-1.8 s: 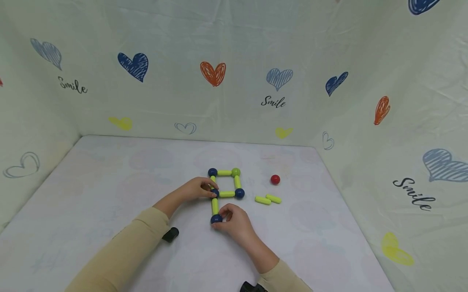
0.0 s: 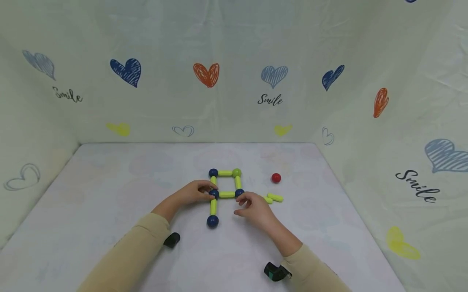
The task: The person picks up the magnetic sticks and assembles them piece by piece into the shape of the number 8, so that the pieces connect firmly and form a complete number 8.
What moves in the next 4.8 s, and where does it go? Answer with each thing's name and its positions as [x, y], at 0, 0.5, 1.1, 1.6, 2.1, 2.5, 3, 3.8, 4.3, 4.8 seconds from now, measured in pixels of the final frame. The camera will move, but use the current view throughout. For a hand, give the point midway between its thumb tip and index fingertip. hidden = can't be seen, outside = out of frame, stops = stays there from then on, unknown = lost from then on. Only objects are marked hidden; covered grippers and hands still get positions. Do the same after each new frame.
lime green magnetic stick: [267, 200] [267, 200] [263, 198] [263, 198] [260, 200] [253, 204] [243, 210] [232, 216] [228, 219] [226, 221]
right hand: [233, 209] [249, 202] [257, 201] [258, 201] [254, 204] [247, 208] [236, 215] [224, 220] [220, 223] [218, 225]

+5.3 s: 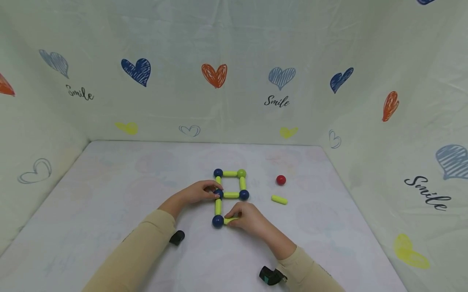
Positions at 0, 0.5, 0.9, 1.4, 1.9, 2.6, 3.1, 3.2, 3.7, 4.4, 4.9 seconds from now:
red magnetic ball: [281, 180] [281, 180] [281, 180] [281, 180] [281, 180] [281, 180] [281, 180] [281, 180] [278, 181] [271, 187] [263, 192]
right hand: [224, 224] [224, 223] [237, 207] [258, 193] [273, 184] [280, 180] [278, 180] [278, 181] [274, 183] [266, 189] [259, 194]

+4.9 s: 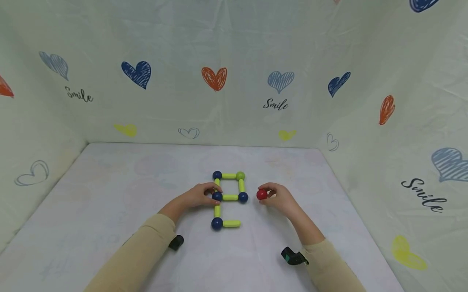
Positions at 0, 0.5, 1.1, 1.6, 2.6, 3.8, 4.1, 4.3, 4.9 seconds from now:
red magnetic ball: [262, 195] [255, 203] [250, 211] [248, 217] [246, 221] stops
right hand: [258, 196] [250, 206] [245, 214] [243, 220] [241, 225] [270, 203] stops

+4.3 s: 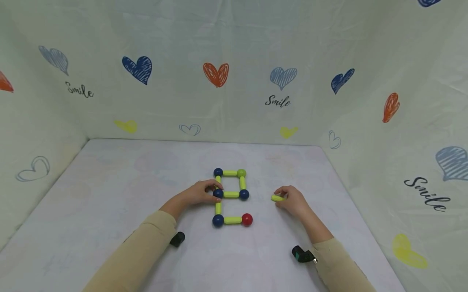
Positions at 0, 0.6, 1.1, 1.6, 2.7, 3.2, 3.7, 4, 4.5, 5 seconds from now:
lime green magnetic stick: [279, 199] [276, 197] [269, 198] [259, 199] [247, 200] [247, 202] [246, 204] stops
right hand: [274, 201] [272, 200] [264, 200] [254, 201] [244, 198] [243, 201] [243, 202] stops

